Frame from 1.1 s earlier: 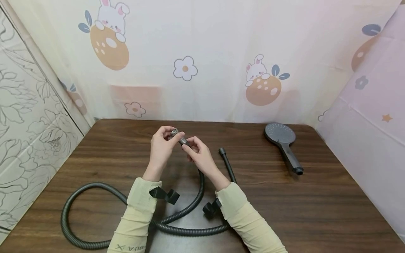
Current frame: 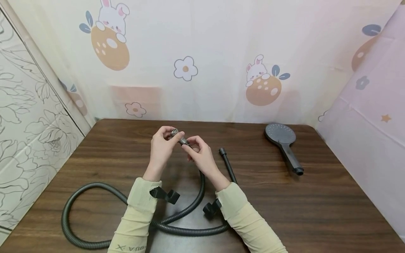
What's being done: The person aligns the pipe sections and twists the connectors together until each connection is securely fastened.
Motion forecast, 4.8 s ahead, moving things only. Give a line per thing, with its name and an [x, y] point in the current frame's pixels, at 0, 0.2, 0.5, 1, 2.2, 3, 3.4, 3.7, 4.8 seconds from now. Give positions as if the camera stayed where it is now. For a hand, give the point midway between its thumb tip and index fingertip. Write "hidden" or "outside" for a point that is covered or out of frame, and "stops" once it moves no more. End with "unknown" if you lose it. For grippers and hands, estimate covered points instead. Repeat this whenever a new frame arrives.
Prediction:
silver metal valve connector: [178, 136] [178, 136] [178, 136] [178, 136] [178, 137] [178, 138] [176, 139] [176, 139] [177, 145]
left hand: [185, 131] [185, 132] [186, 131] [186, 132] [186, 132] [180, 131] [179, 131] [178, 131] [179, 140]
right hand: [189, 144] [189, 144] [189, 145] [189, 146] [189, 147] [191, 151] [193, 157] [195, 161] [196, 166]

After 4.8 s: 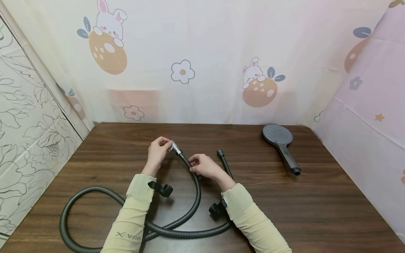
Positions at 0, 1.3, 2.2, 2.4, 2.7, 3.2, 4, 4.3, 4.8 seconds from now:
silver metal valve connector: [175, 147] [173, 154] stops
left hand: [177, 142] [176, 149] [178, 150] [178, 150] [180, 147] [193, 148] [206, 152] [210, 153] [217, 154]
right hand: [194, 167] [194, 171] [194, 171] [195, 168] [201, 162] [217, 155] [239, 152] [244, 151] [252, 150]

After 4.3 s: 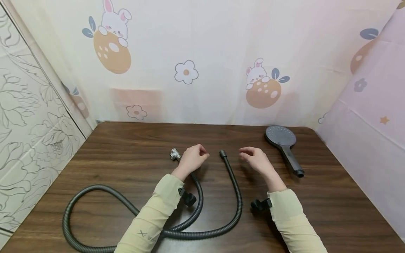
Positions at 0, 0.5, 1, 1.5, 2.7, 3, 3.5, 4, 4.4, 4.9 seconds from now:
left hand: [213, 154] [219, 155] [222, 157] [225, 156] [232, 156] [233, 158] [233, 161] [236, 156] [237, 155] [242, 154]
right hand: [247, 152] [255, 151] [265, 147] [277, 147] [296, 152] [297, 156] [294, 155] [290, 153] [285, 153] [280, 156]

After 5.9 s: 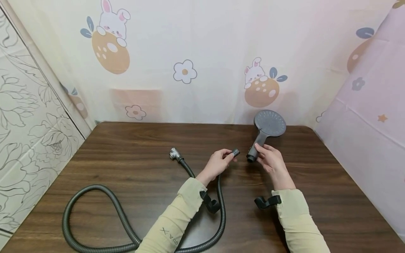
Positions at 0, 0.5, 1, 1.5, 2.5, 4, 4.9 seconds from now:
gray handheld shower head: [265, 134] [267, 128] [268, 127] [269, 128] [268, 123] stops
right hand: [267, 144] [265, 138] [262, 135] stops

